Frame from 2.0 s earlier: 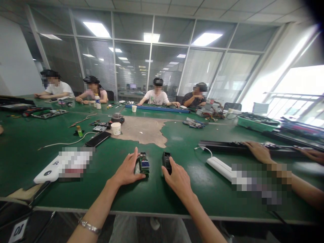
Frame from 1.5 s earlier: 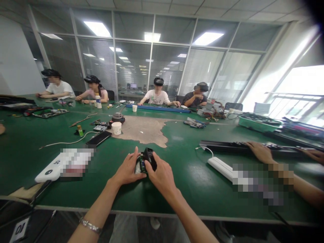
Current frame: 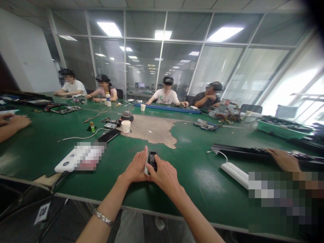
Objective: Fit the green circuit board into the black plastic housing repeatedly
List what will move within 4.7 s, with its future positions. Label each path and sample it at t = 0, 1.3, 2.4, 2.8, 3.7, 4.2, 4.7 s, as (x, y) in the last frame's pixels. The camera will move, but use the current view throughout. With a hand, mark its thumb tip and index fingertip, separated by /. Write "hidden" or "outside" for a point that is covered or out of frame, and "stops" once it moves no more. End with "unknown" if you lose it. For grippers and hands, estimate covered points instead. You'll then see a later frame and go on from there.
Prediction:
black plastic housing: (152, 161) (175, 166) (152, 162) (154, 160) (169, 159) (153, 159) (152, 162)
right hand: (150, 164)/(155, 157) (175, 168)/(178, 160) (151, 164)/(156, 158) (154, 162)/(157, 153) (168, 162)/(172, 154) (152, 162)/(156, 161) (151, 165)/(155, 161)

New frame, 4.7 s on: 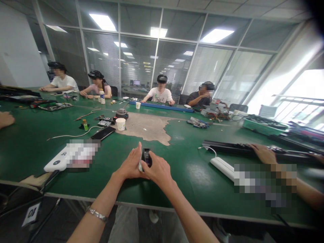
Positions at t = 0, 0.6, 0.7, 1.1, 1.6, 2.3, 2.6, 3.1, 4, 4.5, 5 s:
black plastic housing: (146, 159) (163, 161) (163, 162) (161, 158) (149, 155) (148, 160) (155, 156) (169, 163) (153, 158) (150, 162) (150, 162)
left hand: (149, 178)/(141, 144) (149, 177)/(142, 144) (149, 176)/(142, 144) (148, 175)/(142, 144) (147, 175)/(141, 144) (144, 171)/(142, 144) (151, 174)/(145, 145) (153, 177)/(147, 147) (151, 176)/(147, 153) (149, 177)/(144, 147) (147, 173)/(144, 147)
right hand: (146, 161)/(150, 157) (164, 163)/(166, 154) (163, 165)/(166, 156) (161, 162)/(164, 152) (150, 157)/(154, 150) (145, 165)/(151, 152) (155, 161)/(161, 151) (167, 166)/(174, 155) (153, 160)/(155, 153) (150, 168)/(153, 160) (150, 167)/(156, 155)

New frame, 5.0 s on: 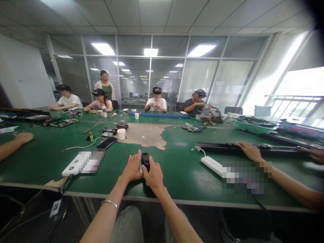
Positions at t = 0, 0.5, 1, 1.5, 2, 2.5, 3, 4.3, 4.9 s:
black plastic housing: (145, 162) (164, 160) (165, 162) (146, 158) (146, 161) (159, 155) (167, 163) (146, 162) (159, 161)
left hand: (144, 172)/(140, 151) (150, 175)/(144, 155) (149, 175)/(144, 157) (146, 172)/(143, 156) (143, 171)/(142, 150) (150, 175)/(142, 150) (151, 173)/(143, 148) (145, 171)/(140, 150) (152, 176)/(144, 156)
right hand: (145, 165)/(150, 156) (163, 162)/(169, 155) (165, 164)/(169, 158) (146, 162)/(148, 154) (146, 166)/(148, 158) (160, 159)/(162, 152) (166, 167)/(170, 159) (146, 167)/(149, 157) (160, 164)/(163, 157)

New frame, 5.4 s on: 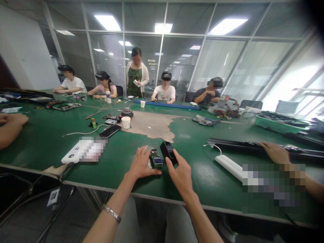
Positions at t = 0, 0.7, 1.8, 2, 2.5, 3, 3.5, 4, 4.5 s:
black plastic housing: (168, 153) (154, 158) (172, 158) (173, 158) (165, 153) (156, 156) (158, 153) (178, 157) (177, 155)
left hand: (160, 175)/(153, 151) (155, 172)/(150, 145) (160, 170)/(151, 144) (160, 171)/(150, 144) (160, 170)/(150, 143) (152, 164)/(151, 143) (156, 166)/(151, 144) (160, 169)/(151, 143) (159, 168)/(151, 143)
right hand: (168, 159)/(172, 150) (153, 163)/(156, 154) (174, 164)/(177, 155) (174, 165)/(176, 155) (168, 157)/(168, 150) (158, 163)/(159, 154) (160, 157)/(162, 149) (178, 161)/(181, 154) (178, 157)/(180, 151)

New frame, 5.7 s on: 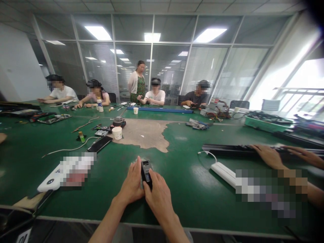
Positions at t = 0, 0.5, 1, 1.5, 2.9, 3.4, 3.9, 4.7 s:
black plastic housing: (146, 173) (164, 169) (171, 175) (154, 169) (146, 172) (171, 178) (170, 178) (144, 175)
left hand: (144, 184)/(139, 159) (152, 190)/(139, 158) (148, 187)/(138, 158) (149, 187)/(137, 158) (145, 188)/(135, 162) (147, 192)/(136, 162) (148, 193)/(136, 162) (143, 187)/(136, 163)
right hand: (149, 182)/(149, 170) (164, 174)/(167, 164) (170, 181)/(176, 169) (154, 174)/(158, 163) (147, 179)/(152, 165) (168, 182)/(175, 171) (168, 183)/(174, 172) (145, 183)/(148, 169)

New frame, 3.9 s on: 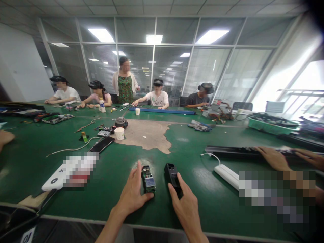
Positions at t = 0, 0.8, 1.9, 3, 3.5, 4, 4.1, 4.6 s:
black plastic housing: (173, 180) (147, 175) (162, 172) (153, 175) (147, 181) (148, 177) (154, 174) (170, 182)
left hand: (151, 194)/(139, 163) (146, 188)/(139, 164) (152, 196)/(141, 164) (150, 195)/(139, 163) (144, 194)/(141, 165) (150, 196)/(140, 164) stops
right hand: (172, 185)/(177, 173) (148, 184)/(151, 169) (162, 178)/(167, 168) (153, 181)/(157, 169) (148, 188)/(151, 174) (150, 182)/(152, 171) (156, 180)/(158, 169) (170, 187)/(174, 177)

